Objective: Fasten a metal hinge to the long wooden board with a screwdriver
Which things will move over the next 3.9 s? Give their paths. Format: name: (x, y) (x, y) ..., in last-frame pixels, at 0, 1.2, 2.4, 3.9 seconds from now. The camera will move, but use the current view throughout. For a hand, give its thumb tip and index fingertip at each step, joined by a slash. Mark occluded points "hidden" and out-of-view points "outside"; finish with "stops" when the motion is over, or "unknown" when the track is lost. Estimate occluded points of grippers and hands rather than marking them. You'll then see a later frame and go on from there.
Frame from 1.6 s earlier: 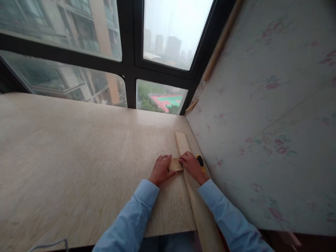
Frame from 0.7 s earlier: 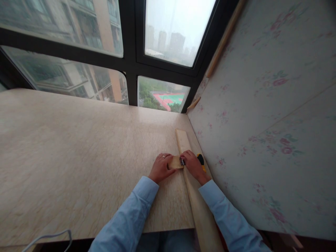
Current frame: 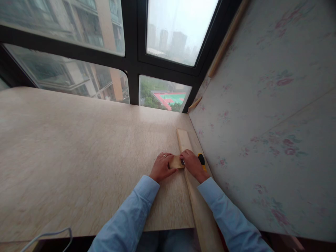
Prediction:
black and yellow screwdriver: (202, 161) (202, 161) (216, 146) (193, 142)
right hand: (181, 157)/(180, 158) (183, 156)/(179, 156) (217, 145)/(217, 144) (189, 146)/(196, 136)

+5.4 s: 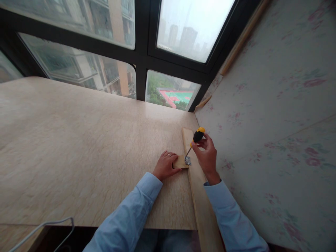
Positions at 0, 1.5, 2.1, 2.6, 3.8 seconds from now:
right hand: (193, 143)/(201, 134) (193, 144)/(197, 139) (193, 144)/(199, 140) (191, 143)/(198, 140) (194, 144)/(200, 137)

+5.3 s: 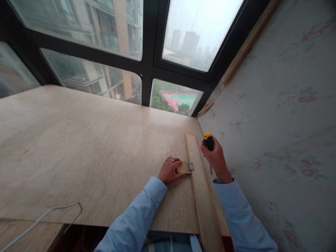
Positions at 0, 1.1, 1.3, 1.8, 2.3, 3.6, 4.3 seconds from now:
black and yellow screwdriver: (209, 144) (189, 161) stops
right hand: (199, 145)/(202, 143) (187, 161)/(188, 163) (189, 162)/(189, 161) (189, 162)/(187, 161) (191, 162)/(189, 161) (189, 162)/(184, 161) (188, 161)/(186, 161)

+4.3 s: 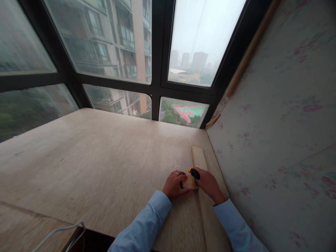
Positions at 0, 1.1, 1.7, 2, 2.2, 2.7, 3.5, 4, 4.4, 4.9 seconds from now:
black and yellow screwdriver: (196, 174) (201, 175) (194, 178) (182, 175) (169, 171) (135, 164) (129, 164) stops
long wooden board: (208, 211) (208, 211) (203, 211) (190, 208) (178, 205) (144, 198) (138, 196) stops
small wooden block: (189, 183) (190, 182) (183, 183) (172, 182) (159, 180) (127, 175) (119, 176) stops
metal hinge: hidden (197, 182) hidden hidden hidden hidden (128, 172) stops
left hand: (190, 192)/(187, 179) (190, 191)/(188, 178) (184, 191)/(182, 178) (172, 190)/(170, 177) (161, 187)/(159, 174) (128, 181)/(126, 169) (122, 180)/(119, 170) stops
right hand: (194, 175)/(192, 175) (195, 177)/(195, 166) (189, 178)/(189, 171) (177, 176)/(176, 171) (166, 173)/(165, 168) (133, 166)/(133, 163) (125, 168)/(125, 162) stops

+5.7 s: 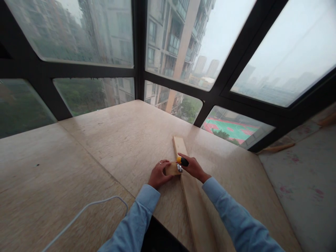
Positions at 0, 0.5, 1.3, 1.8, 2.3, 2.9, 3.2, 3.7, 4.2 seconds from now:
black and yellow screwdriver: (184, 162) (183, 160) (185, 154) (158, 144) (173, 148) (182, 168) stops
right hand: (180, 164)/(177, 154) (177, 163)/(177, 156) (178, 155)/(178, 147) (155, 150)/(158, 147) (170, 153)/(171, 151) (180, 170)/(177, 165) (181, 171)/(175, 163) stops

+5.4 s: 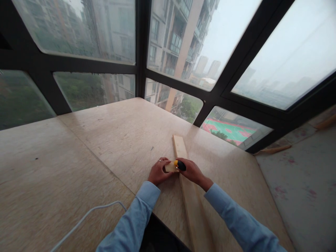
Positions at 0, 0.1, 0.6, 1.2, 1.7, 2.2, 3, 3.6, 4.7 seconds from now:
black and yellow screwdriver: (182, 166) (181, 166) (181, 167) (181, 166) (181, 165) (182, 166) (182, 167) (183, 166) (190, 164)
right hand: (179, 169)/(175, 161) (179, 169)/(176, 161) (179, 169)/(175, 162) (178, 169)/(176, 162) (178, 169)/(176, 163) (180, 169)/(174, 163) (180, 170)/(175, 163) (181, 168)/(176, 160) (182, 166)/(182, 157)

